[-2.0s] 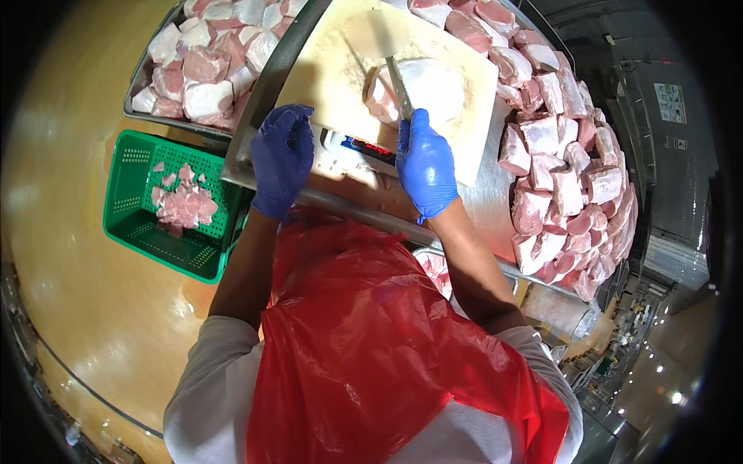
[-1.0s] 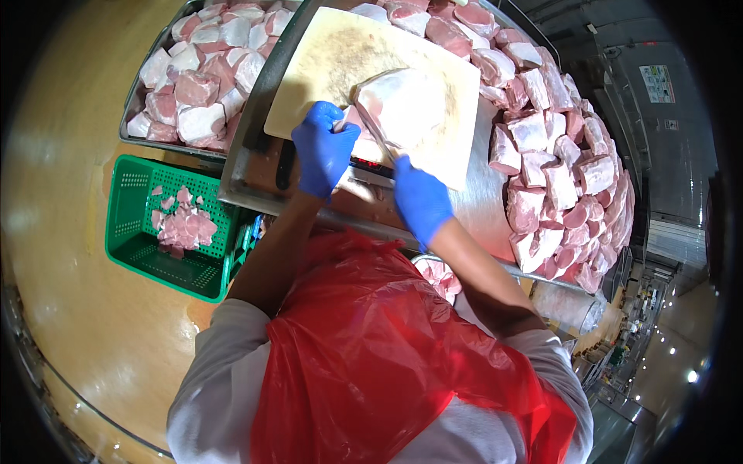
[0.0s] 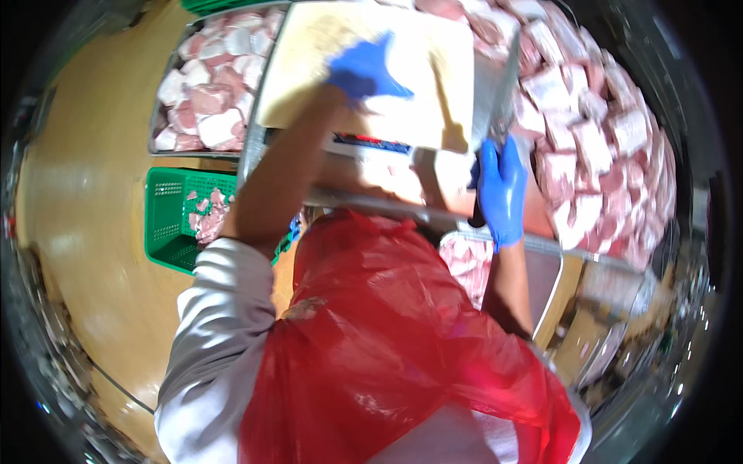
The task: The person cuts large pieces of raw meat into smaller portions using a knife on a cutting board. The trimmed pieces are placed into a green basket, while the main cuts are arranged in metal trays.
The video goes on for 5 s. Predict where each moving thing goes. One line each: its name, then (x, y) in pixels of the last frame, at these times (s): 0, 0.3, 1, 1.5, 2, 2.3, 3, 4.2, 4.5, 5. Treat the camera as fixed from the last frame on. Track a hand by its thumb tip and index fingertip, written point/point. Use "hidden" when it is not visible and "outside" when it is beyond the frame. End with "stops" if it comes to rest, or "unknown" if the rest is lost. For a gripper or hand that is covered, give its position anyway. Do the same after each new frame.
black-handled butcher knife: (502, 118) (527, 152) (517, 262) (530, 284) (546, 211) (527, 177) (434, 59) (409, 119) (375, 108) (490, 155)
rounded fat-capped pork piece: (389, 67) (345, 71) hidden hidden hidden hidden hidden hidden hidden hidden
rectangular pork loin piece: (547, 89) (547, 89) (547, 89) (552, 94) (461, 49) (385, 69) stops
left hand: (409, 95)/(388, 37) (370, 81)/(362, 27) (554, 131)/(556, 95) (556, 115)/(550, 71) (469, 40)/(468, 42) (399, 132)/(397, 110) (312, 76)/(307, 55) (366, 126)/(366, 114) (364, 126)/(363, 115) (258, 160)/(251, 144)
right hand: (487, 146)/(489, 142) (514, 171)/(508, 175) (501, 272)/(501, 273) (517, 289)/(512, 292) (533, 223)/(528, 226) (516, 193)/(512, 197) (426, 89)/(436, 81) (439, 140)/(442, 136) (402, 129)/(398, 116) (490, 180)/(494, 172)

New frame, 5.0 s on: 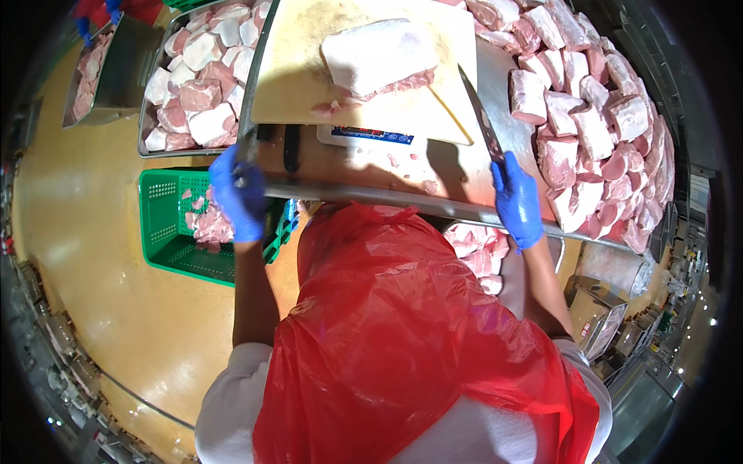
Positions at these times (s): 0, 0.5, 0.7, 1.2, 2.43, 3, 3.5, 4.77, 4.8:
black-handled butcher knife: (491, 139) (535, 167) (530, 152) (506, 128) (398, 98) (497, 111) (493, 77) (496, 78) (499, 78)
thin pink meat trimming: hidden hidden hidden hidden (356, 110) (356, 110) (344, 132) hidden hidden
left hand: (249, 163)/(239, 148) (224, 213)/(221, 192) (254, 104)/(245, 76) (369, 76)/(406, 68) (331, 130)/(324, 128) (202, 218)/(195, 218) (348, 129)/(344, 120) (416, 72)/(409, 23) (395, 62)/(379, 16)
right hand: (492, 165)/(496, 156) (525, 184)/(523, 183) (520, 169)/(517, 169) (503, 151)/(502, 148) (430, 115)/(426, 104) (507, 134)/(511, 129) (490, 109)/(492, 106) (489, 106)/(485, 106) (495, 107)/(491, 107)

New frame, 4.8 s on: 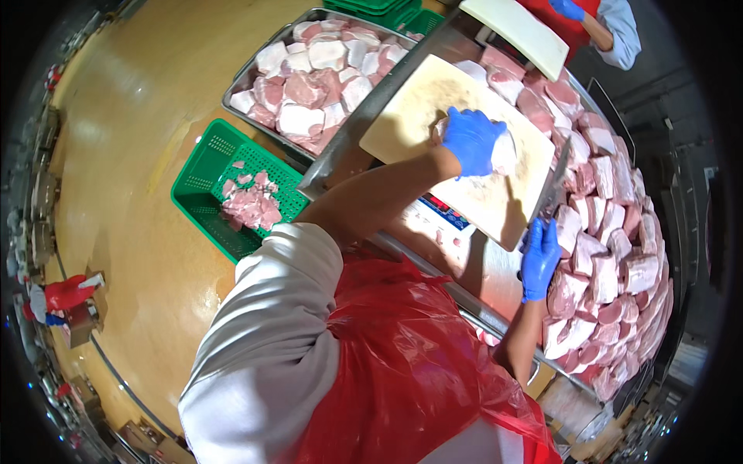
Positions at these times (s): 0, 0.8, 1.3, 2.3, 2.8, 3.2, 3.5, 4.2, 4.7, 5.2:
black-handled butcher knife: (549, 203) (518, 358) (523, 359) (555, 264) (519, 178) (525, 201) (465, 196) (504, 231) (530, 204) (545, 230)
long pork loin piece: (605, 280) (605, 280) (613, 272) (470, 160) (470, 160) (467, 145) stops
left hand: (478, 158)/(483, 114) (571, 263)/(588, 233) (598, 287)/(615, 280) (438, 169)/(438, 132) (435, 170)/(428, 138) (434, 146)/(458, 108) (420, 168)/(414, 155) (423, 173)/(419, 165) (419, 245)/(424, 241) (276, 206)/(276, 195)
right hand: (538, 225)/(534, 224) (506, 361)/(504, 362) (508, 367)/(504, 368) (538, 280)/(533, 281) (504, 201)/(505, 203) (511, 218)/(514, 220) (469, 225)/(475, 224) (510, 256)/(515, 250) (517, 225)/(519, 225) (533, 241)/(528, 246)

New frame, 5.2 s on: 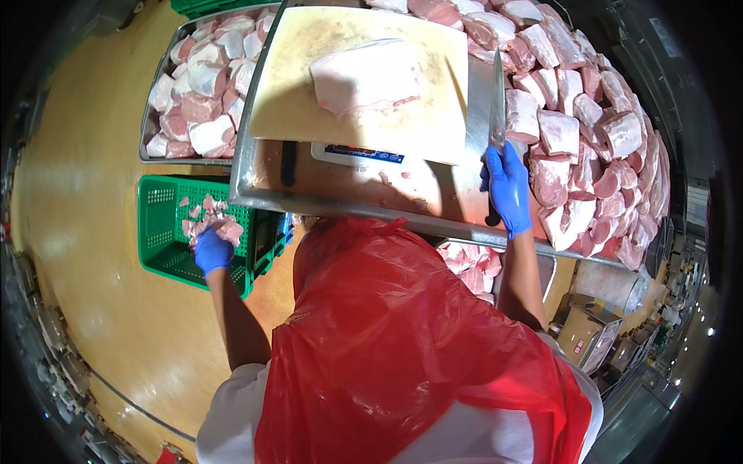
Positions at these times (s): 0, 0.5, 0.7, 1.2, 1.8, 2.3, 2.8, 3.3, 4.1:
black-handled butcher knife: (497, 130) (401, 34) (420, 86) (407, 108) (404, 162) (322, 89) (469, 160) (489, 128) (410, 52)
long pork loin piece: (366, 79) (367, 73) (350, 69) stops
left hand: (222, 220)/(218, 209) (359, 99)/(348, 52) (293, 47)/(291, 18) (315, 89)/(305, 77) (272, 119)/(262, 108) (308, 106)/(304, 102) (189, 204)/(182, 195) (305, 26)/(306, 11) (323, 120)/(299, 97)
right hand: (487, 148)/(484, 154) (399, 32)/(389, 39) (419, 91)/(408, 96) (407, 137)/(414, 131) (423, 186)/(425, 171) (353, 117)/(354, 108) (471, 191)/(478, 190) (475, 154)/(470, 157) (405, 68)/(398, 72)

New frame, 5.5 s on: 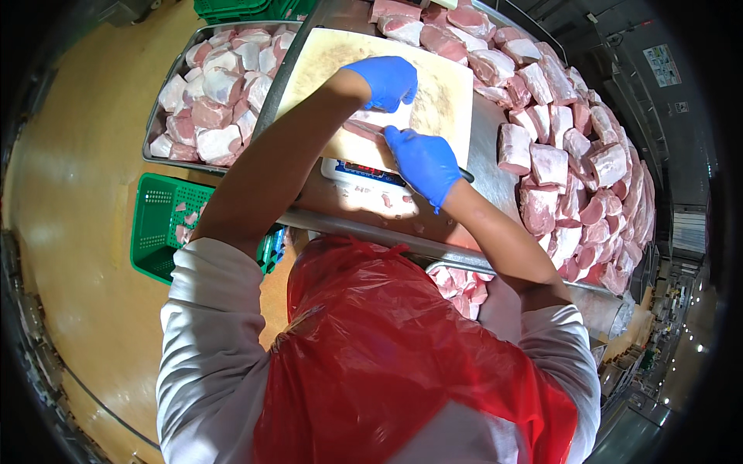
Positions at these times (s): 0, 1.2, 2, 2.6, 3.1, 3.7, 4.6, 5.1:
black-handled butcher knife: (381, 131) (486, 156) (451, 130) (479, 104) (385, 139) (407, 148) (447, 134) (513, 146)
long pork loin piece: (381, 113) (382, 98) (397, 99) (403, 108) stops
left hand: (387, 102)/(404, 98) (207, 216)/(201, 210) (384, 130)/(389, 121) (364, 123)/(363, 113) (343, 172)/(344, 160) (388, 163)/(386, 156) (415, 179)/(416, 169) (209, 183)/(202, 165)
right hand: (402, 153)/(398, 139) (478, 171)/(476, 176) (450, 122)/(439, 124) (471, 108)/(460, 107) (409, 167)/(410, 153) (426, 174)/(427, 164) (448, 156)/(454, 158) (504, 149)/(495, 155)

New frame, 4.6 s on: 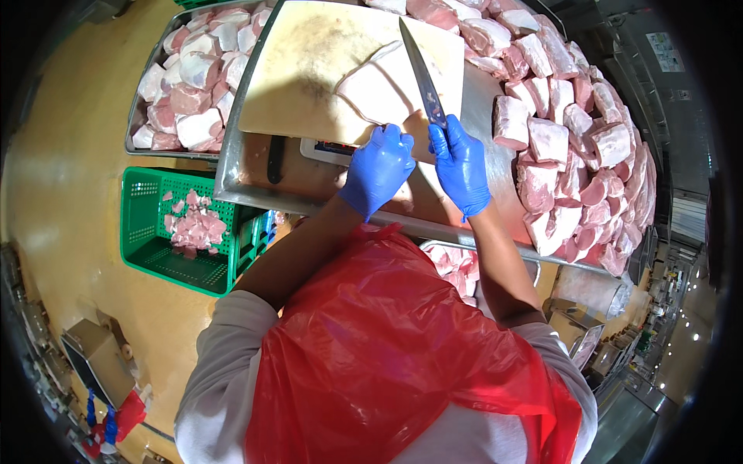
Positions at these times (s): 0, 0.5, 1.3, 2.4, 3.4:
black-handled butcher knife: (433, 107) (508, 120) (372, 86) (491, 173) (405, 126)
long pork loin piece: (385, 86) (385, 86) (385, 86) (385, 86) (317, 149)
left hand: (399, 157)/(400, 146) (184, 173)/(176, 156) (360, 109)/(359, 100) (201, 204)/(195, 194) (345, 136)/(319, 107)
right hand: (434, 131)/(441, 133) (498, 123)/(489, 130) (382, 109)/(393, 109) (485, 195)/(486, 198) (402, 125)/(391, 118)

